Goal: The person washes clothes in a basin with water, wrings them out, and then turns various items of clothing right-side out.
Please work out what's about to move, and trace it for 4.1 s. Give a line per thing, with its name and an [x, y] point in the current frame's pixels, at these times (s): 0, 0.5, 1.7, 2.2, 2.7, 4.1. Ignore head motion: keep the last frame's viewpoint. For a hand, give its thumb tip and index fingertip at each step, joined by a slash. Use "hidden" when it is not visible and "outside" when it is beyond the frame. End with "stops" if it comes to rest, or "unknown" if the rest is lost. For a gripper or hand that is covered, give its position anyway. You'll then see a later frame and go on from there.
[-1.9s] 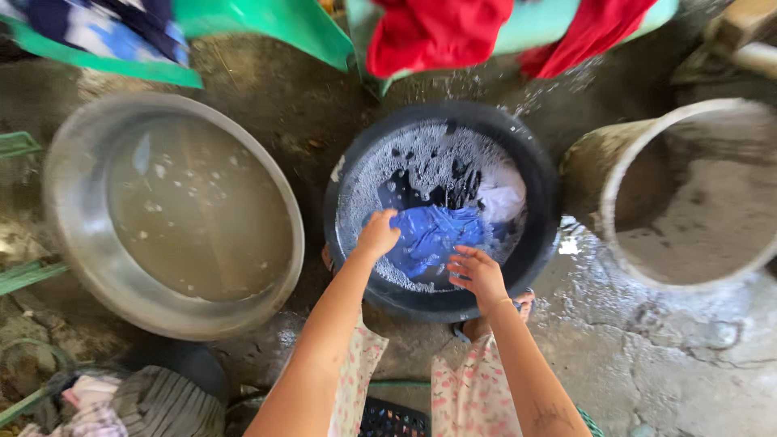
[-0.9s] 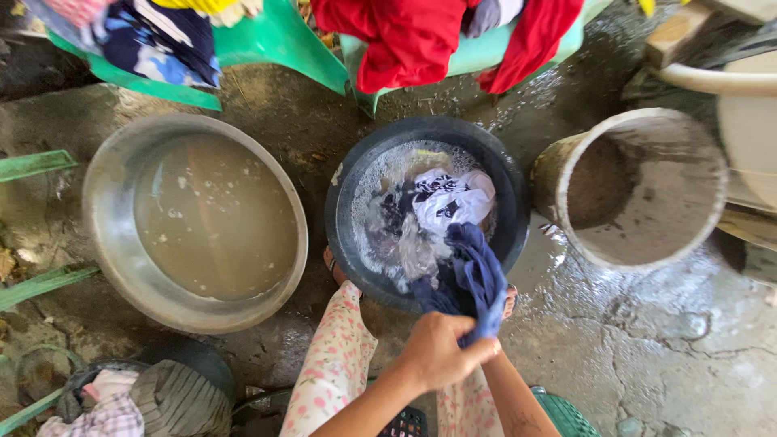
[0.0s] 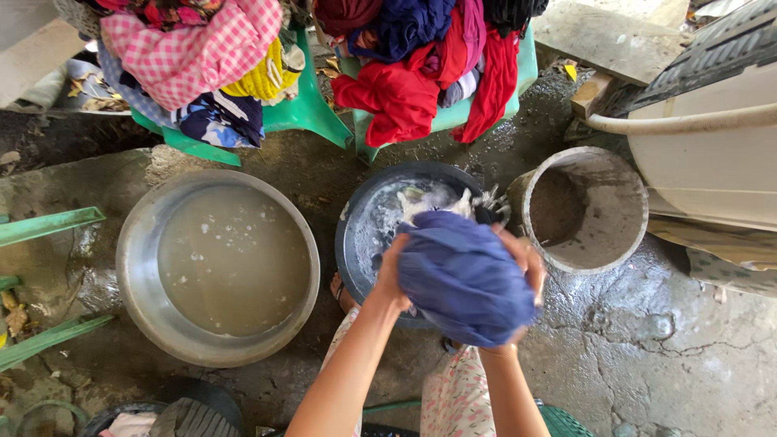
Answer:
blue garment: [465, 277] [507, 307] outside outside hidden hidden
black and white patterned garment: [431, 204] [431, 204] [431, 204] [431, 204] [431, 204] [423, 280]
left hand: [413, 232]/[432, 234] [519, 354]/[510, 322] outside [368, 76]/[362, 66] [391, 251]/[386, 240] [382, 251]/[399, 252]
right hand: [480, 268]/[505, 252] [474, 287]/[464, 272] outside [450, 123]/[454, 102] [444, 278]/[439, 273] [443, 287]/[444, 271]

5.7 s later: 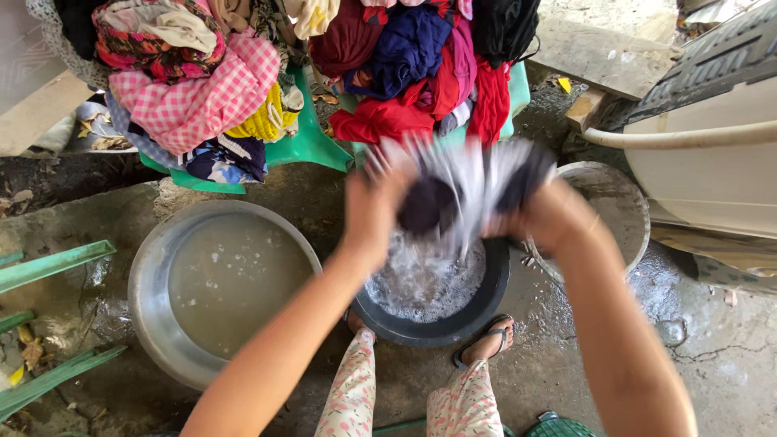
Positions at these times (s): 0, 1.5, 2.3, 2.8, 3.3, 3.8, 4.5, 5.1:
black and white patterned garment: [461, 194] hidden [448, 79] stops
brown, purple and yellow clothes bundle: hidden [418, 240] [447, 285] [470, 329] [451, 328] [513, 326] [508, 361] [504, 358]
left hand: [405, 168]/[410, 166] [431, 257]/[419, 244] [482, 321]/[470, 325] [413, 401]/[415, 379] [406, 262]/[437, 261] [449, 292]/[449, 266] outside/[483, 403] [499, 436]/[483, 396]
right hand: [511, 166]/[491, 173] [453, 326]/[449, 322] [465, 303]/[462, 282] [497, 312]/[486, 285] [484, 319]/[479, 291] [529, 319]/[529, 284] [528, 327]/[529, 288] [524, 330]/[522, 292]

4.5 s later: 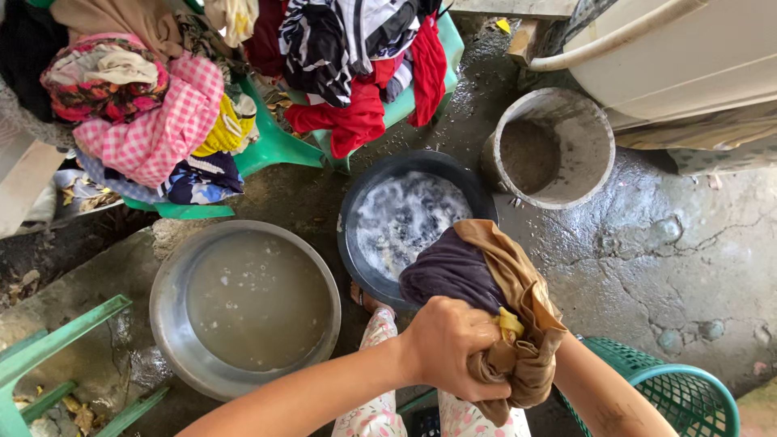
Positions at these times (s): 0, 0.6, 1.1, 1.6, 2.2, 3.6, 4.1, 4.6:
brown, purple and yellow clothes bundle: [492, 303] [488, 302] [481, 297] [377, 65] [277, 9] hidden hidden hidden
small black garment: hidden hidden hidden hidden hidden [401, 254] [446, 241] [450, 247]
left hand: [505, 388]/[476, 351] [500, 379]/[474, 345] [482, 360]/[468, 329] [259, 51]/[289, 41] [314, 32]/outside [383, 253]/[392, 255] [426, 228]/[437, 226] [441, 235]/[431, 249]
right hand: [504, 265]/[496, 227] [501, 269]/[492, 232] [493, 259]/[486, 223] [393, 75]/[395, 61] [377, 126]/[370, 120] [411, 272]/[411, 264] [469, 218]/[445, 218] [459, 221]/[449, 225]

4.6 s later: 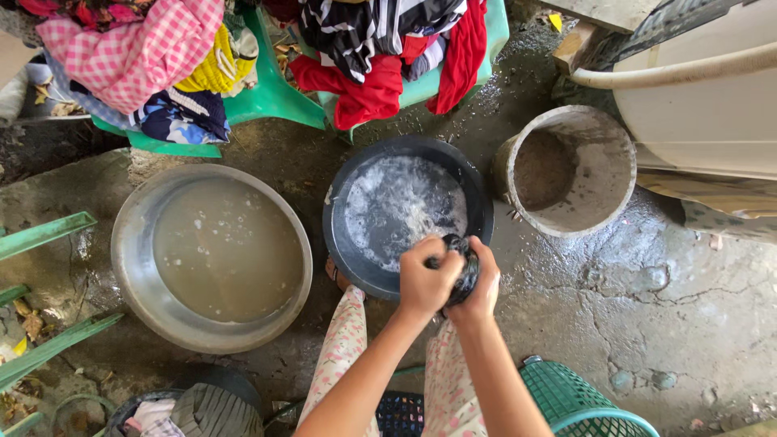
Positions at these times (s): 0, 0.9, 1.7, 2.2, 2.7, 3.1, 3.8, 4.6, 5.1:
small black garment: [459, 268] outside outside stops
left hand: [453, 256]/[438, 269] outside [329, 268]/[336, 260] [531, 320]/[533, 315] [623, 298]/[624, 294] outside outside outside outside
right hand: [477, 244]/[464, 244] outside [572, 390]/[567, 367] outside outside outside outside outside unknown

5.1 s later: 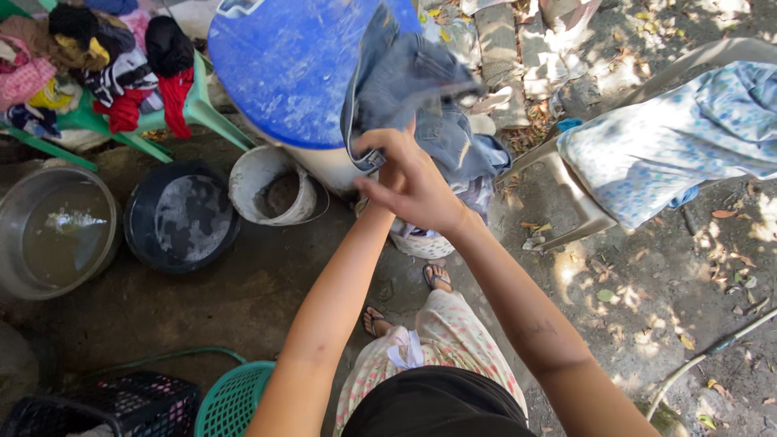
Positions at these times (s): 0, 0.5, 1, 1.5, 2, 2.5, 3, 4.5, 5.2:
blue denim jeans: [413, 103] [558, 102] [587, 205] [774, 304] [581, 340] [577, 333] [707, 394] outside [724, 413]
left hand: [426, 159]/[422, 130] [577, 99]/[591, 85] [486, 248]/[490, 206] [619, 279]/[661, 260] [510, 280]/[501, 259] [484, 229]/[488, 234] [507, 254]/[504, 252] [583, 275]/[601, 269] [595, 315]/[600, 310]
right hand: [377, 188]/[383, 148] [497, 189]/[513, 165] [603, 206]/[611, 193] outside/[751, 272] [668, 328]/[655, 339] [711, 339]/[682, 360] outside/[750, 391] outside outside

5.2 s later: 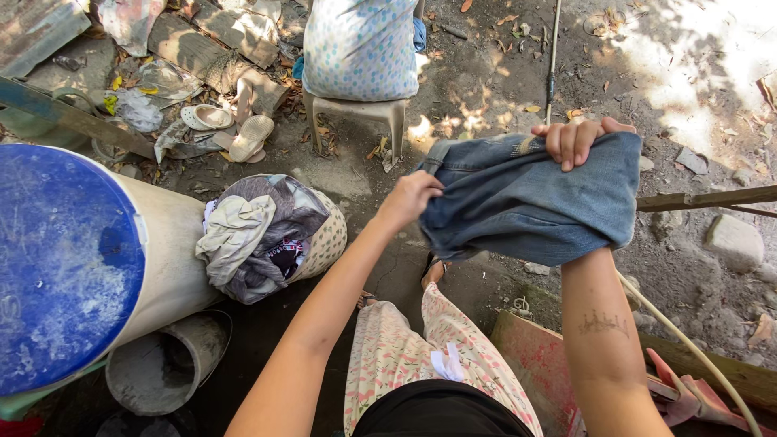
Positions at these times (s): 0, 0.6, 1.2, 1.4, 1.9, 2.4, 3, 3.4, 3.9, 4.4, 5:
blue denim jeans: [532, 197] [503, 199] [482, 206] [483, 203] [474, 213] [492, 226] [483, 219] [489, 223] [508, 238] [493, 229] [507, 227]
left hand: [440, 194]/[440, 187] [375, 169]/[389, 169] [425, 192]/[424, 195] [419, 190]/[415, 198] [384, 180]/[380, 184] [386, 164]/[402, 163] [397, 197]/[413, 193] [395, 210]/[397, 201] [418, 210]/[430, 193] [391, 177]/[387, 173] [409, 210]/[408, 218]
right hand: [609, 119]/[583, 157] [581, 126]/[551, 152] [544, 174]/[531, 184] [533, 179]/[526, 187] [543, 193]/[526, 205] [549, 194]/[536, 213] [542, 178]/[538, 205] [539, 177]/[535, 203] [556, 187]/[549, 211] [557, 185]/[545, 208] [582, 186]/[566, 207]

